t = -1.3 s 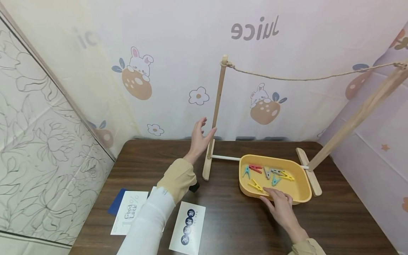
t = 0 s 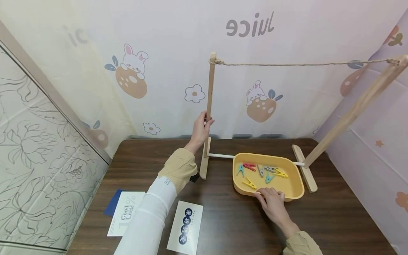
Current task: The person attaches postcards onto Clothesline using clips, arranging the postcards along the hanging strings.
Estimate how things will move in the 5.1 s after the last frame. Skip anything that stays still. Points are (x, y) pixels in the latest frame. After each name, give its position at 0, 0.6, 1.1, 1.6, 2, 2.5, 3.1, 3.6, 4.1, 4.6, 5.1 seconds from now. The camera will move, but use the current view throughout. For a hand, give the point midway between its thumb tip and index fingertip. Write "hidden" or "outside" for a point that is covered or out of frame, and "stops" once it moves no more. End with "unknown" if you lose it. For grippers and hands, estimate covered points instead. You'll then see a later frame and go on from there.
wooden clothesline stand with string: (210, 110) (201, 111) (192, 112) (182, 113) (176, 115) (170, 116) (165, 118) stops
yellow plastic tray: (268, 176) (264, 176) (257, 176) (249, 177) (242, 178) (240, 179) stops
left hand: (219, 116) (212, 117) (202, 119) (193, 121) (188, 124) (182, 125) (176, 127) (176, 126) (176, 129) (174, 143) (194, 162)
right hand: (262, 196) (257, 196) (251, 196) (243, 198) (237, 200) (234, 201) (233, 203) (233, 204) (234, 199) (239, 193) (244, 186)

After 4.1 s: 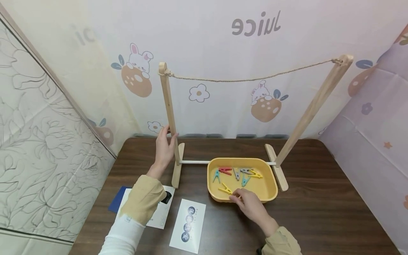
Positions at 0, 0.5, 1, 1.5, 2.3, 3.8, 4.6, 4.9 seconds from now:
left hand: (180, 128) (178, 142) (198, 162) (210, 178) (215, 184) stops
right hand: (237, 199) (242, 193) (248, 186) (256, 182) (251, 183) (249, 182) (251, 179) (251, 178)

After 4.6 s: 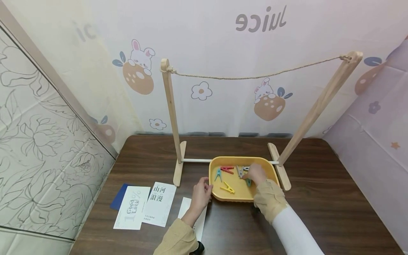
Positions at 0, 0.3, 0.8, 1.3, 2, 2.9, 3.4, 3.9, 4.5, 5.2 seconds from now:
white postcard with four navy circles: (195, 223) (195, 223) (195, 223) (195, 223) (195, 223) (191, 224) (190, 224) (189, 223) (188, 218) (191, 201)
light blue clothespin: (249, 182) (248, 181) (250, 182) (250, 184) (250, 178) (249, 184) (249, 187) (247, 190) (243, 182) (238, 161)
left hand: (217, 183) (217, 183) (216, 182) (204, 185) (194, 205) (192, 217) (191, 219) (187, 215) (186, 210) (187, 196)
right hand: (253, 179) (253, 177) (256, 176) (258, 179) (257, 177) (259, 184) (258, 188) (258, 190) (254, 184) (249, 165)

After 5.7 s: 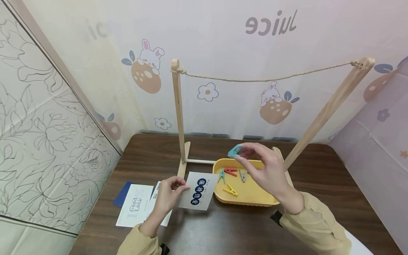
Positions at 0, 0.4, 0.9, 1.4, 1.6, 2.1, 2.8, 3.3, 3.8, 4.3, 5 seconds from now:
white postcard with four navy circles: (198, 191) (199, 183) (200, 173) (201, 162) (202, 157) (202, 148) (200, 131) (200, 120) (199, 111) (199, 108) (199, 103)
light blue clothespin: (235, 151) (228, 140) (222, 126) (216, 107) (214, 99) (207, 83) (205, 69) (202, 67) (200, 66) (199, 69) (198, 72)
left hand: (193, 187) (193, 180) (192, 170) (191, 159) (192, 155) (192, 144) (190, 128) (190, 117) (187, 109) (188, 103) (187, 99)
right hand: (245, 155) (238, 144) (231, 129) (224, 107) (223, 98) (215, 80) (213, 65) (210, 60) (210, 59) (207, 60) (205, 65)

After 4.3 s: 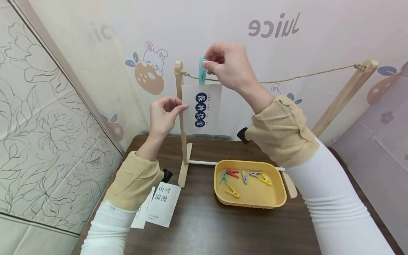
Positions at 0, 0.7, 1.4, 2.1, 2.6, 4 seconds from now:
left hand: (190, 104) (190, 100) (190, 100) (188, 100) (184, 99) (198, 138)
right hand: (210, 62) (208, 66) (207, 71) (209, 67) (220, 72) (247, 133)

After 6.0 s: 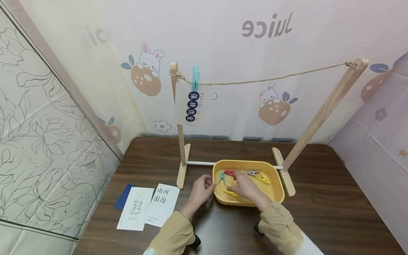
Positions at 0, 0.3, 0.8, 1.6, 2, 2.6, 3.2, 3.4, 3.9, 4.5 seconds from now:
right hand: (235, 183) (235, 185) (236, 188) (234, 187) (233, 188) (234, 191) (232, 189) (231, 189) (233, 188) (238, 190)

